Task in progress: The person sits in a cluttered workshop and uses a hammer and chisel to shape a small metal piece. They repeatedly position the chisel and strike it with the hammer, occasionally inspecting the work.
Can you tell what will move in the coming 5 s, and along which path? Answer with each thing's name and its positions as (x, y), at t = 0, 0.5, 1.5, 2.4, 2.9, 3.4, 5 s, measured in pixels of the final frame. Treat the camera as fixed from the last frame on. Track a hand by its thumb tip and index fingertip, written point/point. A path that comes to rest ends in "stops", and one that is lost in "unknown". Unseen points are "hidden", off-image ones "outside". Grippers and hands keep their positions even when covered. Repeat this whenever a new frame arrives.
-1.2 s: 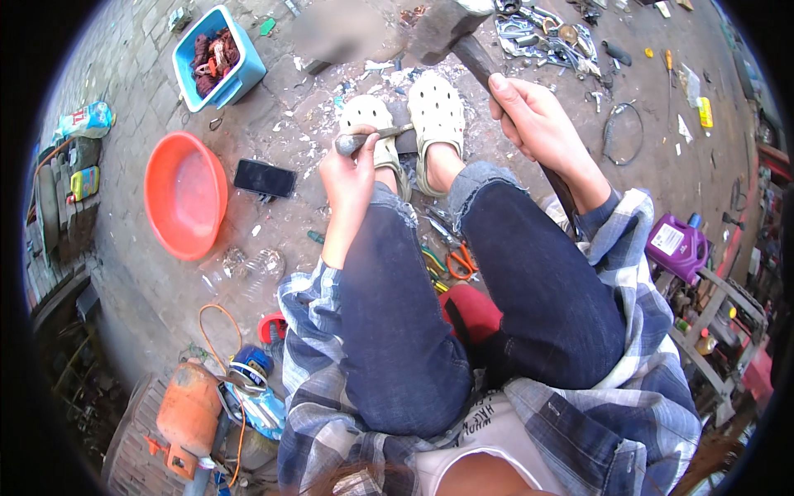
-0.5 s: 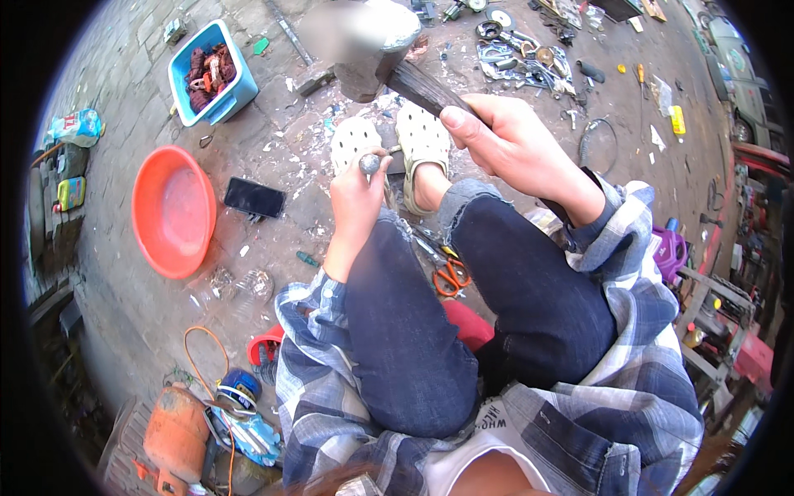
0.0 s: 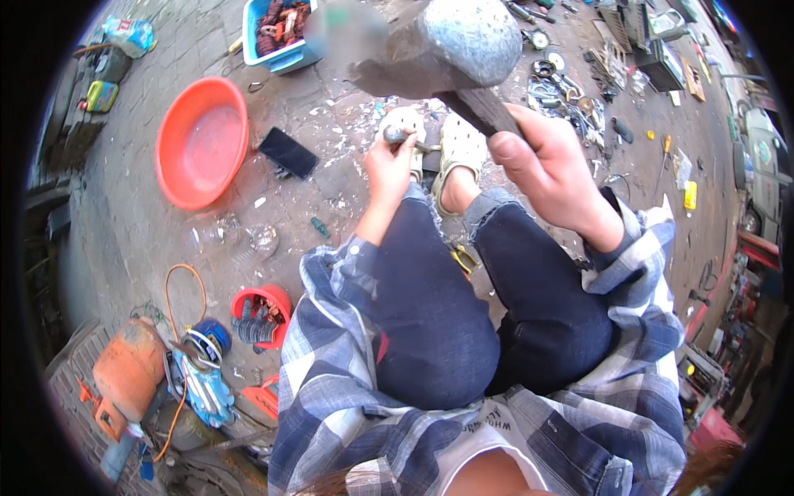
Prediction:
hammer with dark handle: (471, 99) (399, 90) (331, 123) (477, 115) (520, 192) (526, 188) hidden
long steel chisel: (408, 140) (404, 142) (403, 144) (401, 143) (398, 148) (324, 165) hidden
left hand: (411, 137)/(408, 131) (399, 139)/(397, 135) (400, 136)/(398, 134) (388, 144)/(390, 140) (383, 145)/(386, 140) (283, 205)/(295, 197) (537, 277)/(564, 232)
right hand: (482, 142)/(487, 145) (413, 134)/(449, 133) (360, 152)/(408, 140) (485, 129)/(506, 149) (519, 201)/(531, 207) (469, 111)/(469, 105) (594, 287)/(575, 235)

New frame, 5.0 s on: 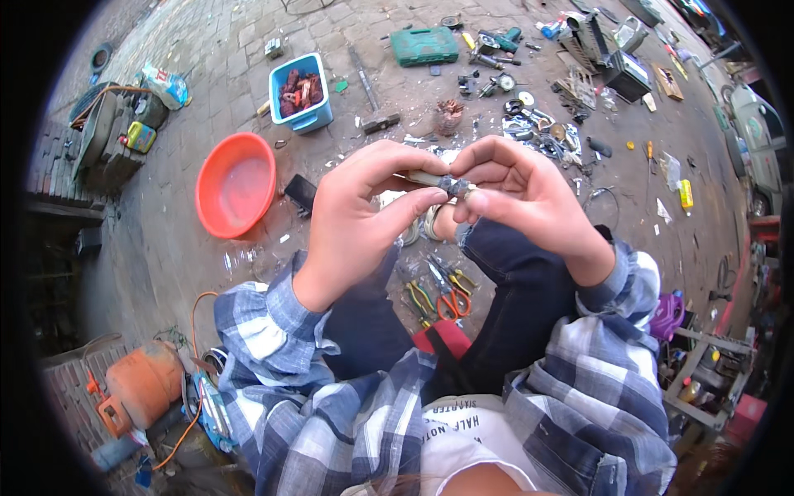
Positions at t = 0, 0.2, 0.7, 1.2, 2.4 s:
small metal shaft piece: (442, 185) (468, 187) (475, 187) (476, 173) (463, 174)
left hand: (432, 198)/(438, 166) (457, 201)/(457, 169) (449, 198)/(462, 179) (459, 200)/(473, 189) (455, 183)/(448, 161)
right hand: (471, 196)/(456, 174) (483, 203)/(477, 171) (482, 203)/(480, 170) (496, 192)/(494, 161) (487, 184)/(477, 166)

